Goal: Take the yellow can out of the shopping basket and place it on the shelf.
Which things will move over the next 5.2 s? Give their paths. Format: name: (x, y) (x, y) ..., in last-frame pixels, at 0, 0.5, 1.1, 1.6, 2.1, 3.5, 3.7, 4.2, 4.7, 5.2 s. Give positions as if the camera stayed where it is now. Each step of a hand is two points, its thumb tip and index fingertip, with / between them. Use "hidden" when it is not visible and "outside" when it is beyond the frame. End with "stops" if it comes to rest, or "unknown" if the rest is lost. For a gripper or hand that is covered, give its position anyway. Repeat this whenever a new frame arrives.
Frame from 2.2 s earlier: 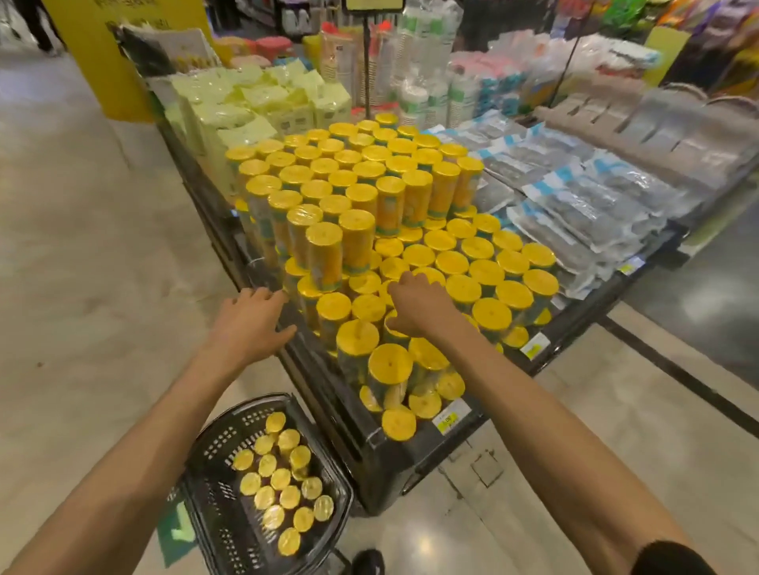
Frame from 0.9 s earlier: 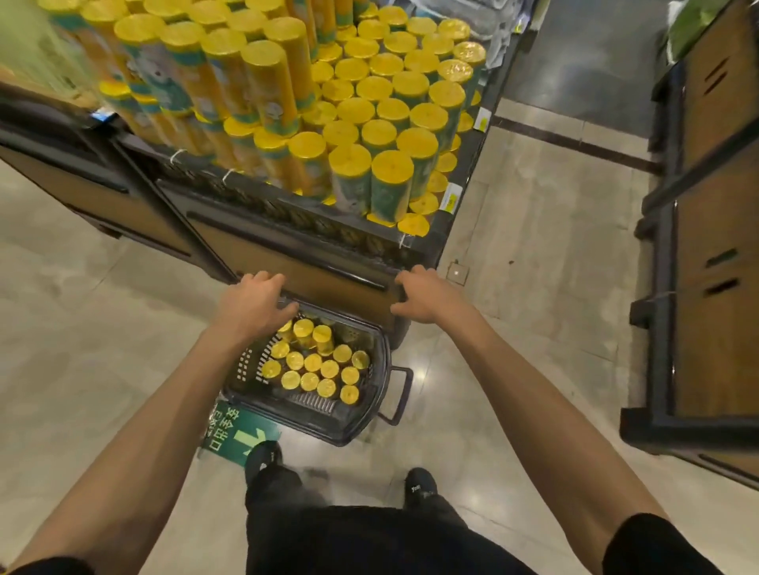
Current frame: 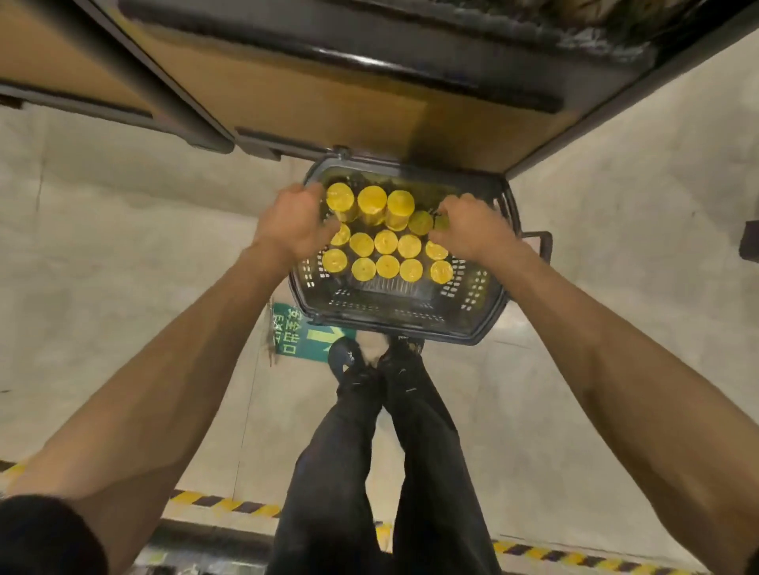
yellow-lidded can: (342, 202) (342, 202) (349, 201) (340, 213) (325, 223) hidden hidden hidden hidden hidden
yellow-lidded can: (400, 207) (400, 207) (400, 206) (413, 225) (461, 243) hidden hidden hidden hidden hidden
left hand: (336, 220)/(321, 201) (351, 216)/(340, 191) (354, 210)/(339, 182) (349, 224)/(330, 193) (357, 244)/(313, 192) unknown
right hand: (432, 235)/(445, 214) (401, 225)/(419, 203) (385, 213)/(414, 196) (399, 235)/(425, 217) (430, 259)/(476, 228) unknown

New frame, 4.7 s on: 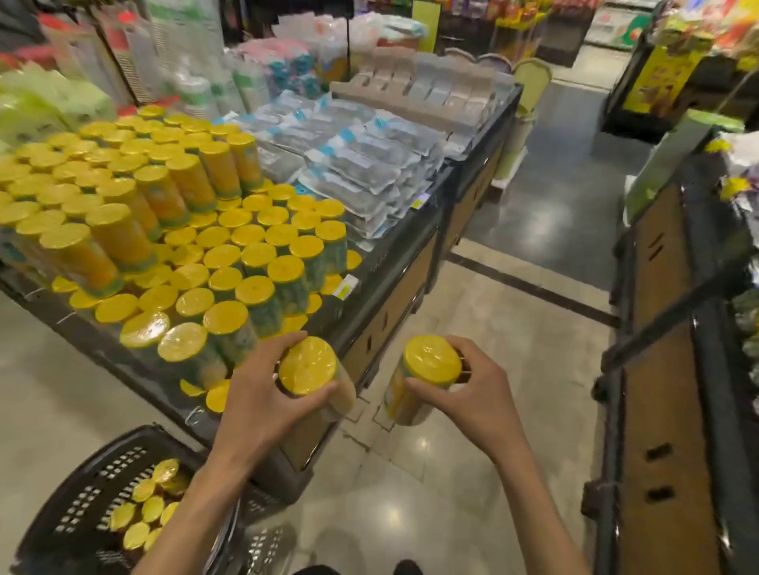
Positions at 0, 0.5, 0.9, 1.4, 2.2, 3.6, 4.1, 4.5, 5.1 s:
yellow-lidded can: (317, 375) (285, 301) (234, 244) (190, 224) (157, 207) (135, 215) stops
yellow-lidded can: (423, 375) (369, 279) (292, 228) (233, 193) (182, 196) (169, 201) stops
left hand: (342, 389)/(309, 335) (316, 291)/(263, 267) (258, 227)/(209, 216) (211, 212)/(168, 204) (174, 201)/(140, 184) (106, 216)/(84, 207) (84, 345)/(59, 327) outside outside
right hand: (406, 387)/(429, 344) (364, 288)/(365, 252) (287, 227)/(282, 204) (231, 190)/(220, 174) (182, 192)/(176, 179) (175, 196)/(163, 181) (163, 295)/(148, 272) (103, 392)/(88, 361) outside

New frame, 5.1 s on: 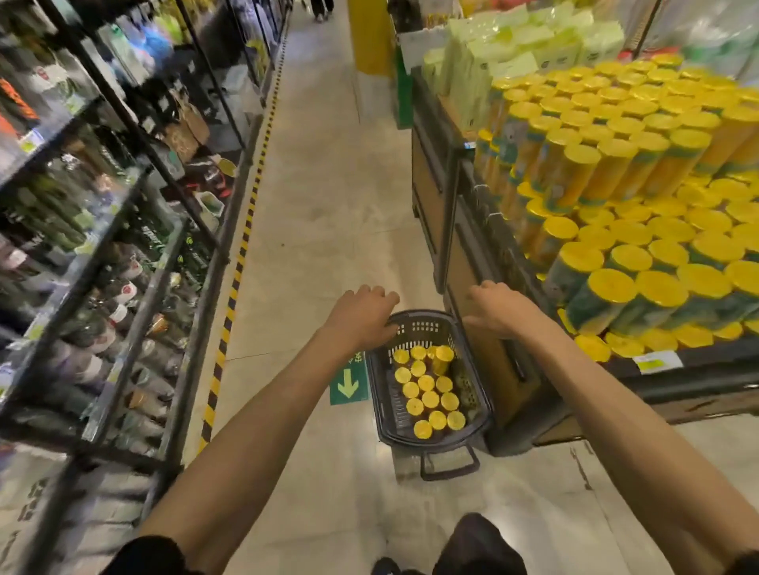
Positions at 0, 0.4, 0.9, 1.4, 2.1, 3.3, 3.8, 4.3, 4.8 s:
yellow-lidded can: (442, 358) (442, 358) (442, 358) (442, 358) (442, 358) (421, 351) (389, 315) (395, 298) (455, 367)
yellow-lidded can: (422, 429) (422, 429) (422, 429) (422, 429) (422, 429) (419, 417) (408, 365) (409, 388) (475, 516)
left hand: (397, 322)/(393, 299) (398, 307)/(398, 290) (395, 294)/(399, 283) (396, 320)/(402, 313) (434, 357)/(440, 346) (417, 355)/(424, 342) (382, 319)/(396, 304) (384, 301)/(406, 280) (444, 371)/(476, 338)
right hand: (464, 319)/(471, 295) (453, 320)/(467, 306) (436, 320)/(452, 317) (421, 379)/(436, 384) (419, 418)/(433, 429) (408, 406)/(426, 426) (397, 349)/(419, 376) (399, 374)/(437, 401) (460, 493)/(531, 550)

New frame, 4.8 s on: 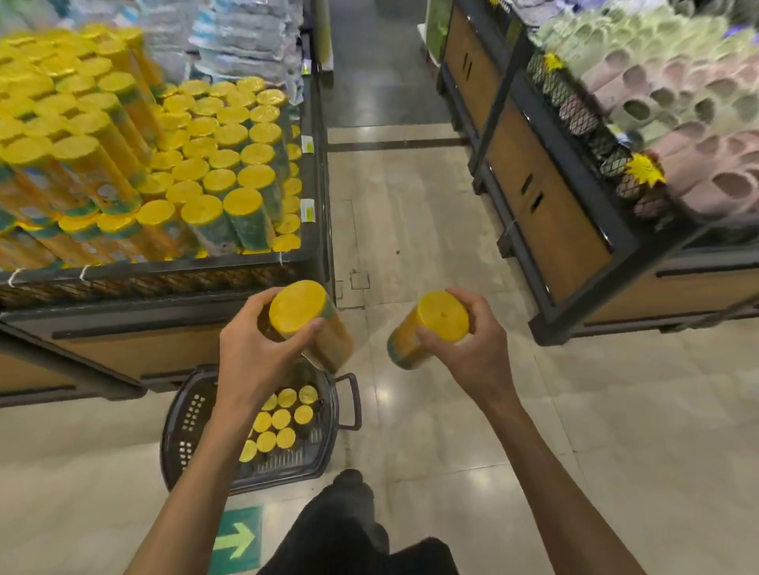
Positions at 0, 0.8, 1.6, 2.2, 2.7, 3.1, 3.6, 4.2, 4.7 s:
yellow-lidded can: (310, 320) (379, 144) (301, 72) (204, 57) (162, 50) (146, 50) (146, 60) (150, 55) (148, 61)
yellow-lidded can: (429, 326) (445, 156) (334, 68) (229, 39) (173, 45) (152, 55) stops
left hand: (320, 323)/(289, 289) (393, 144)/(362, 127) (309, 65)/(270, 73) (213, 53)/(172, 57) (173, 48)/(129, 46) (157, 52)/(115, 51) (152, 58)/(110, 60) (149, 53)/(112, 50) (165, 75)/(129, 76)
right hand: (417, 331)/(449, 289) (436, 157)/(447, 132) (335, 70)/(320, 56) (228, 39)/(207, 26) (181, 48)/(161, 42) (160, 58)/(134, 49) (155, 57)/(126, 48) (157, 51)/(130, 38) (161, 50)/(127, 40)

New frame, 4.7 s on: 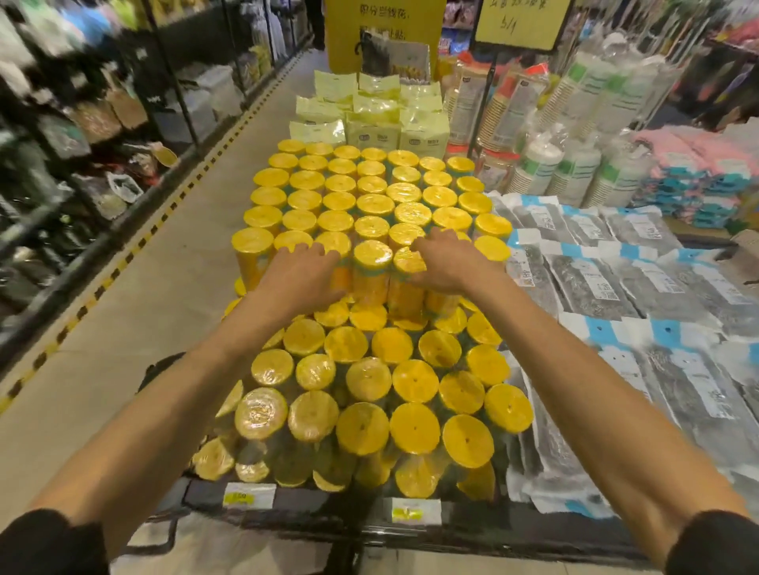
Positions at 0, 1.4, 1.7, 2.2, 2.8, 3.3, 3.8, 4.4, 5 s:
left hand: (346, 288)/(333, 258) outside outside (0, 394)/(14, 376) (67, 396)/(87, 384) (126, 431)/(139, 422) (179, 461)/(194, 445) (180, 468)/(200, 447) (180, 467)/(197, 450)
right hand: (407, 279)/(416, 248) (1, 448)/(31, 400) (22, 438)/(61, 404) (86, 401)/(122, 383) (103, 427)/(130, 430) (135, 457)/(153, 464) (183, 473)/(205, 471) (196, 479)/(215, 472) (190, 479)/(214, 473)

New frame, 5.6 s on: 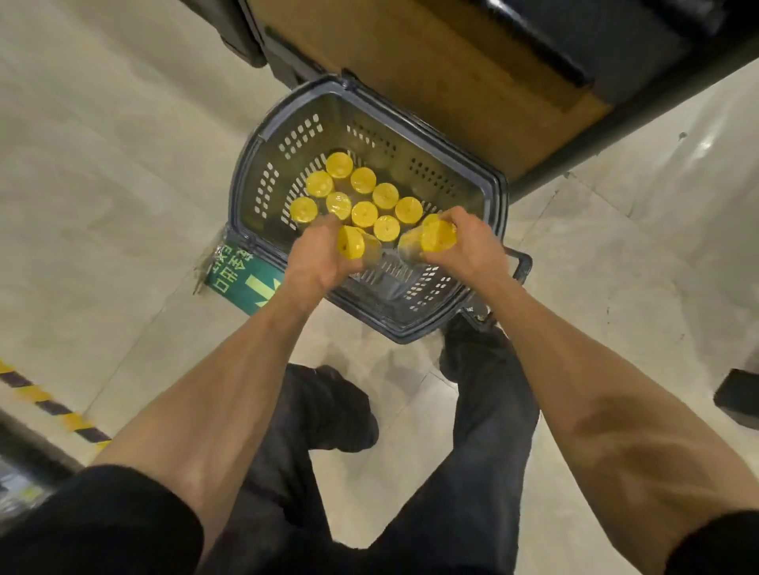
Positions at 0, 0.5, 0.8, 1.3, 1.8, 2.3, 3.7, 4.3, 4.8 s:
yellow-lidded can: (357, 245) (348, 244) (446, 214) outside outside outside outside outside outside
yellow-lidded can: (429, 238) (537, 245) outside outside hidden hidden hidden hidden hidden
left hand: (374, 261)/(348, 229) (399, 318)/(310, 203) unknown
right hand: (414, 255)/(440, 220) (589, 302)/(662, 211) unknown

